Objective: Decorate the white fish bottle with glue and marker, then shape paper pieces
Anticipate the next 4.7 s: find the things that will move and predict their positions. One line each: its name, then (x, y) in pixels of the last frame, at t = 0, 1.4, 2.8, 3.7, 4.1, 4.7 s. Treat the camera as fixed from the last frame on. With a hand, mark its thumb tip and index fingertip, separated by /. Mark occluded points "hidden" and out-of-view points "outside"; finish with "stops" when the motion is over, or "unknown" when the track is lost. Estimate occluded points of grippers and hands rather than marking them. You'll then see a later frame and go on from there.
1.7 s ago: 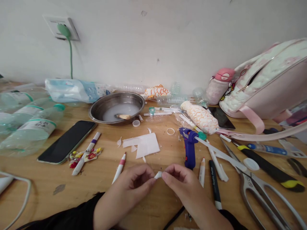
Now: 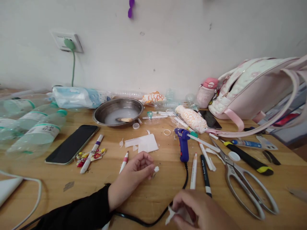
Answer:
white tissue strip: (177, 214) (164, 169) (161, 168) (164, 169) (164, 170) (168, 174)
left hand: (159, 165)/(152, 164) (157, 167)/(157, 166) (153, 163)/(154, 164) (155, 168)/(161, 169) (157, 170)/(157, 176) (156, 167)/(155, 169)
right hand: (176, 213)/(173, 209) (161, 168)/(159, 168) (163, 167)/(158, 166) (163, 169)/(161, 170) (162, 169)/(161, 171) (161, 166)/(161, 171)

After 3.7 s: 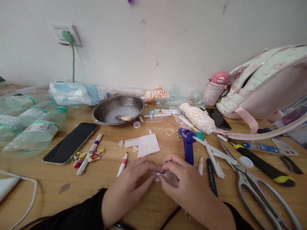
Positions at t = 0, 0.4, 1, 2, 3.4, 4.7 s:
white tissue strip: (166, 177) (165, 177) (170, 183) (168, 185) (164, 189) (161, 187)
left hand: (155, 174)/(162, 176) (158, 177)/(157, 184) (156, 174)/(156, 176) (159, 176)/(154, 179) (158, 174)/(152, 179) (154, 174)/(157, 175)
right hand: (164, 177)/(162, 177) (164, 176)/(162, 179) (162, 173)/(162, 179) (158, 172)/(158, 174) (157, 174)/(155, 177) (156, 174)/(158, 176)

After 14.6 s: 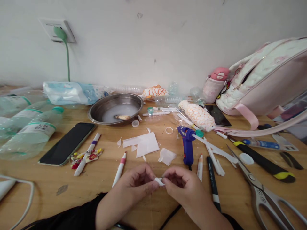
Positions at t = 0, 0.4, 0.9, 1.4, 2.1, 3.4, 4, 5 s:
small white paper wad: (159, 182) (157, 175) (158, 177) (159, 181) (157, 181) (158, 176) (157, 175) (157, 178)
left hand: (161, 184)/(153, 184) (159, 174)/(152, 176) (158, 178)/(155, 180) (158, 179)/(155, 182) (161, 176)/(154, 183) (159, 177)/(155, 180) (159, 179)/(156, 176) (160, 180)/(157, 176)
right hand: (163, 182)/(162, 183) (161, 182)/(159, 177) (160, 178)/(159, 185) (160, 181)/(154, 188) (160, 183)/(155, 188) (165, 173)/(161, 174) (163, 177)/(160, 180) (160, 172)/(161, 185)

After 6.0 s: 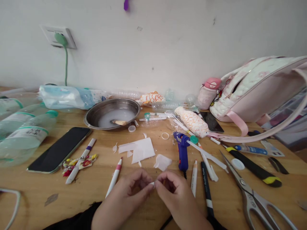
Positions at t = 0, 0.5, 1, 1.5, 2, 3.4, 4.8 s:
small white paper wad: (153, 185) (152, 184) (151, 186) (151, 181) (152, 181) (154, 180) (151, 177)
left hand: (154, 185)/(151, 189) (153, 186)/(150, 191) (147, 189)/(157, 189) (152, 182)/(147, 188) (150, 182)/(151, 185) (156, 182)/(153, 180) (153, 176)/(146, 181)
right hand: (157, 184)/(156, 189) (157, 181)/(159, 188) (155, 185)/(159, 193) (162, 179)/(156, 180) (156, 185)/(152, 182) (154, 180)/(151, 184) (156, 181)/(153, 184)

